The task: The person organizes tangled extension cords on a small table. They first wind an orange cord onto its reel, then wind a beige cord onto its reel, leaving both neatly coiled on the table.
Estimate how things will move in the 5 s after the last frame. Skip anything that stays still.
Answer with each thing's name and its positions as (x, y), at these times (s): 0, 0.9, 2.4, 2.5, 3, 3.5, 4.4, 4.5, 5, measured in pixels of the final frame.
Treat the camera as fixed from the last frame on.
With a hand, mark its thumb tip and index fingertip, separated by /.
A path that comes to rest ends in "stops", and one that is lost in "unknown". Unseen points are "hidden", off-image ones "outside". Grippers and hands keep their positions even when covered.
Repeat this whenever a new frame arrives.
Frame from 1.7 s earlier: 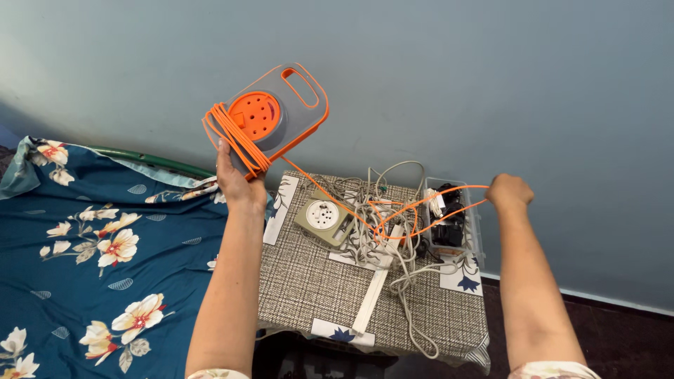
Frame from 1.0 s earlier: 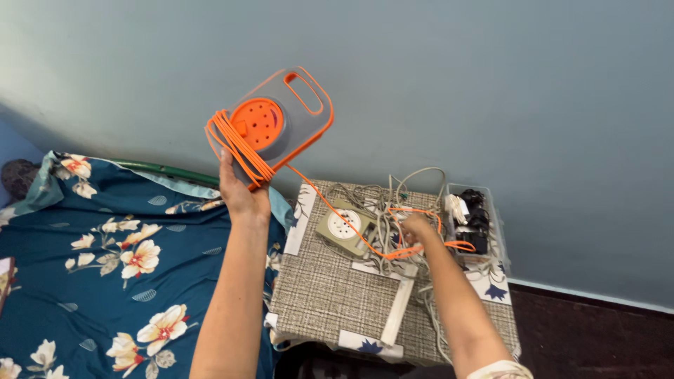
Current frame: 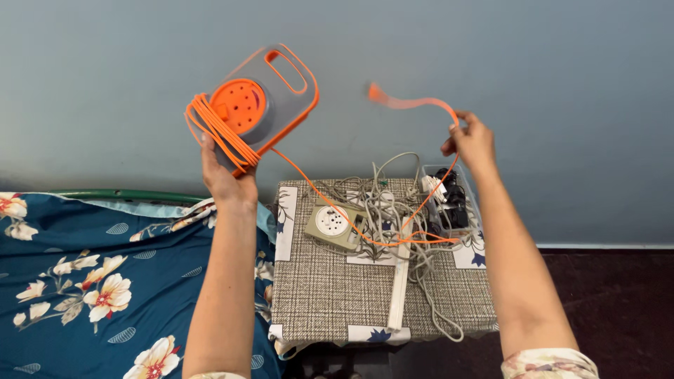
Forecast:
grey and orange extension reel: (253, 108) (243, 103) (312, 132) (312, 130) (318, 136) (314, 141) (342, 148) (349, 148) (381, 144)
orange cord with plug: (423, 205) (378, 223) (436, 149) (424, 169) (397, 215) (401, 223) stops
left hand: (201, 138)/(213, 124) (192, 136)/(203, 121) (265, 150)/(273, 145) (266, 149)/(274, 145) (273, 153)/(280, 149) (273, 158)/(279, 155) (297, 167)/(300, 164) (302, 166)/(304, 162) (336, 157)/(331, 150)
right hand: (450, 127)/(453, 114) (387, 235)/(385, 231) (488, 108)/(487, 112) (476, 127)/(476, 131) (439, 221)/(425, 207) (448, 213)/(443, 210) (464, 213)/(459, 209) (468, 214)/(465, 211) (401, 198)/(398, 175)

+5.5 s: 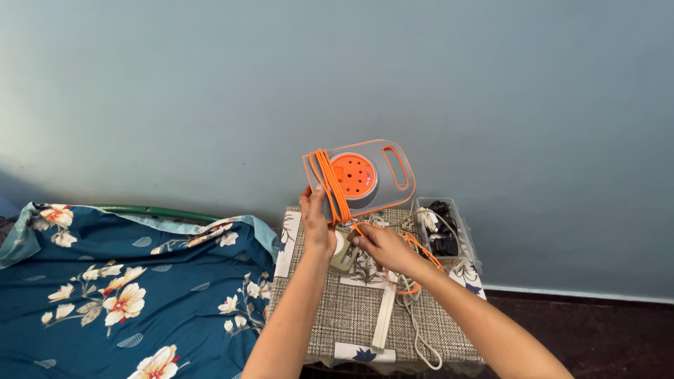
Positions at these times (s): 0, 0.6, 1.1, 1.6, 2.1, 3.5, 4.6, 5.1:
grey and orange extension reel: (359, 179) (358, 198) (369, 219) (368, 228) (390, 216) (352, 190) (382, 222) (377, 218)
orange cord with plug: (360, 228) (355, 214) (351, 203) (346, 210) (354, 206) (346, 218) (354, 208) (341, 211)
left hand: (316, 188)/(315, 182) (326, 197)/(322, 190) (329, 201)/(334, 199) (322, 199)/(335, 208) (334, 197)/(350, 201) (323, 188)/(316, 186) (340, 204)/(345, 202) (326, 205)/(339, 207)
right hand: (354, 239)/(355, 241) (357, 216)/(366, 204) (353, 191)/(365, 180) (370, 183)/(375, 189) (390, 187)/(387, 197) (357, 224)/(361, 216) (374, 176)/(374, 173) (385, 188)/(381, 190)

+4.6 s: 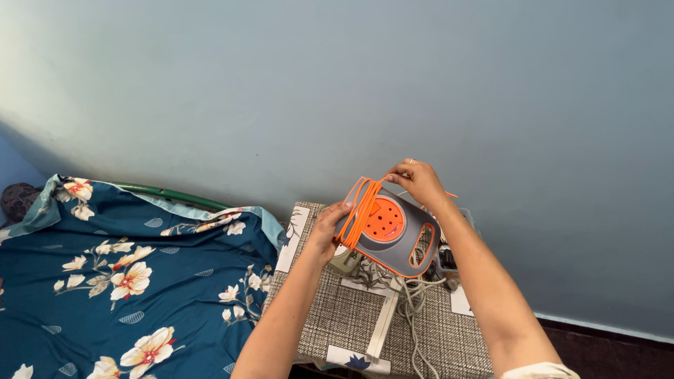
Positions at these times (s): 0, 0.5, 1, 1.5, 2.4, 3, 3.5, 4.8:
grey and orange extension reel: (390, 226) (386, 222) (382, 194) (375, 184) (374, 199) (387, 223) (387, 232) (390, 224)
orange cord with plug: (364, 208) (351, 210) (348, 200) (348, 201) (358, 203) (365, 217) (361, 214) (356, 200)
left hand: (348, 204)/(354, 203) (334, 204)/(348, 207) (330, 191)/(345, 189) (326, 187)/(339, 183) (344, 193)/(336, 192) (368, 212)/(348, 197) (357, 216)/(354, 207) (341, 200)/(357, 203)
right hand: (386, 178)/(387, 175) (397, 192)/(393, 194) (373, 216)/(374, 204) (363, 225)/(367, 228) (367, 211)/(372, 202) (366, 200)/(375, 187) (380, 186)/(389, 182) (392, 163)/(393, 180)

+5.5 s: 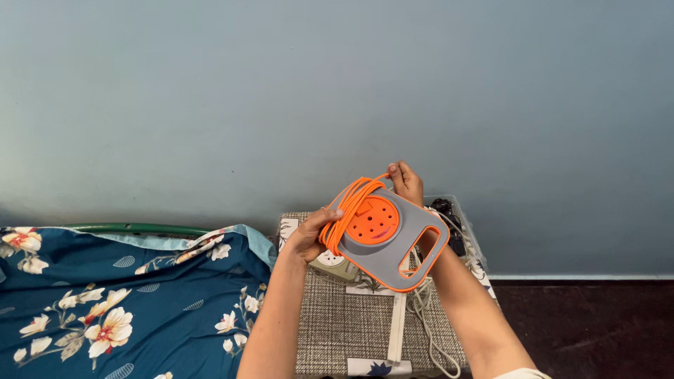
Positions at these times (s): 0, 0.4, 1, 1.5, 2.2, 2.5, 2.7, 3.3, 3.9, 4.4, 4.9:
grey and orange extension reel: (383, 231) (386, 247) (380, 196) (352, 179) (305, 168) (328, 188) (353, 201) (379, 241) (376, 235) stops
orange cord with plug: (352, 204) (357, 213) (341, 189) (323, 187) (307, 199) (316, 208) (329, 204) (351, 217) (345, 209) (344, 214) (344, 215)
left hand: (338, 211)/(352, 200) (343, 220)/(359, 212) (335, 192)/(342, 184) (317, 186)/(318, 183) (284, 175)/(268, 175) (306, 188)/(292, 183) (324, 197)/(316, 189) (337, 218)/(351, 216) (329, 211)/(344, 213) stops
right hand: (392, 162)/(390, 177) (396, 154)/(392, 168) (377, 193)/(378, 197) (352, 220)/(348, 220) (355, 222)/(353, 218) (357, 211)/(360, 205) (358, 204)/(362, 195) (379, 189)/(381, 184) (401, 177)/(406, 174) (381, 179)/(382, 177) (372, 197)/(373, 195)

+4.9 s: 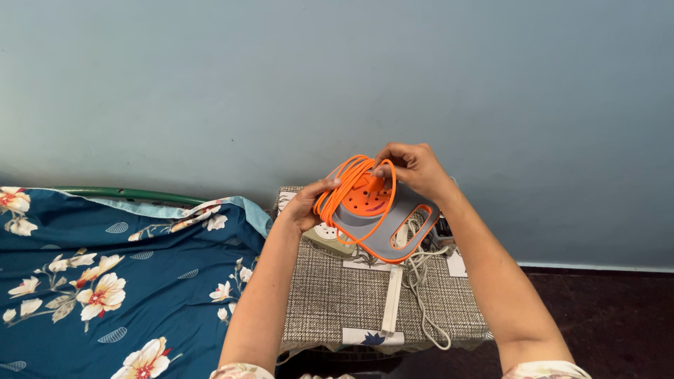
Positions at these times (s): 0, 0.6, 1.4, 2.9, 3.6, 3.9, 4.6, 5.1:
grey and orange extension reel: (377, 208) (373, 206) (374, 189) (462, 196) (450, 202) stops
orange cord with plug: (348, 185) (347, 184) (347, 180) (449, 177) (447, 182) (450, 180) (439, 182) (435, 185)
left hand: (333, 179)/(346, 186) (332, 179)/(344, 179) (341, 176)/(346, 168) (432, 176)/(424, 173) (424, 181)/(408, 180) (446, 190)/(430, 180) (408, 176)/(407, 174) (430, 165)/(422, 173)
right hand: (377, 168)/(378, 167) (373, 187)/(375, 180) (403, 189)/(401, 155) (495, 206)/(486, 206) (476, 215)/(468, 215) (471, 213)/(468, 218) (467, 216)/(468, 210) (467, 215)/(470, 209)

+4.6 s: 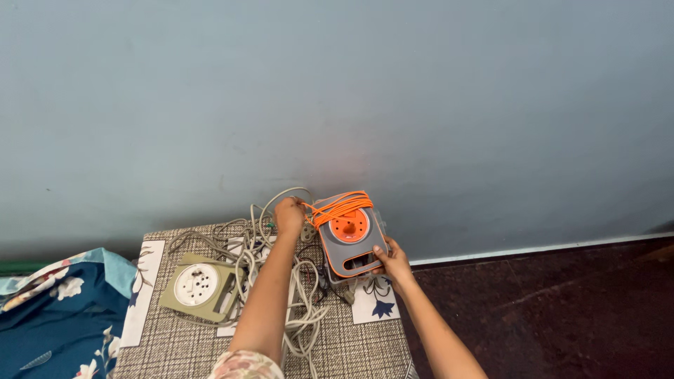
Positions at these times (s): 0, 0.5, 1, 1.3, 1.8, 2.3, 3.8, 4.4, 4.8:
beige extension reel with white socket: (200, 287) (200, 287) (200, 287) (200, 287) (200, 287) (200, 287) (208, 285) (222, 282) (218, 282)
left hand: (302, 205)/(303, 202) (333, 187)/(329, 196) (344, 189)/(333, 204) (324, 184)/(320, 198) (310, 213)/(305, 216) (315, 213)/(311, 208) (177, 270)/(177, 267) (187, 286)/(178, 278) (182, 280)/(186, 277)
right hand: (374, 246)/(379, 236) (373, 246)/(381, 235) (380, 243)/(384, 234) (378, 243)/(385, 239) (373, 239)/(383, 233) (373, 243)/(381, 236) (229, 285)/(237, 279) (240, 283)/(257, 274) (236, 285)/(245, 281)

